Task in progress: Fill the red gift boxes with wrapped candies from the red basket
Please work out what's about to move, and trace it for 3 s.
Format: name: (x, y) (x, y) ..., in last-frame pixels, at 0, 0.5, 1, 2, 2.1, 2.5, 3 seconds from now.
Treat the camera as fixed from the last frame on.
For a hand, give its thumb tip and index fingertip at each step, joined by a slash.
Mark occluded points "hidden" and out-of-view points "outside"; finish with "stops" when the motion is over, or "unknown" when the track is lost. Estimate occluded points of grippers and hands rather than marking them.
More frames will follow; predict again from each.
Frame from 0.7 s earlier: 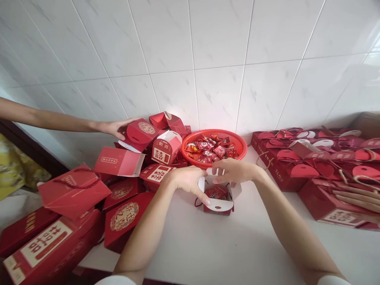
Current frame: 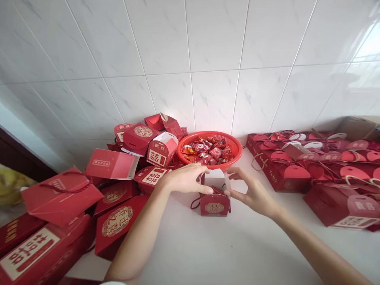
small red gift box with cord handles: (215, 197) (214, 197) (221, 203) (222, 205) (222, 205) (227, 200) (230, 200)
left hand: (213, 193)/(209, 175) (209, 182)/(204, 181) (214, 193)/(214, 177) (224, 199)/(221, 189) (224, 199)/(222, 190) (218, 193)/(223, 172) (220, 176)/(224, 164)
right hand: (225, 191)/(225, 176) (223, 203)/(220, 199) (228, 193)/(229, 190) (227, 194)/(221, 187) (226, 194)/(221, 189) (239, 174)/(242, 177) (239, 175)/(238, 166)

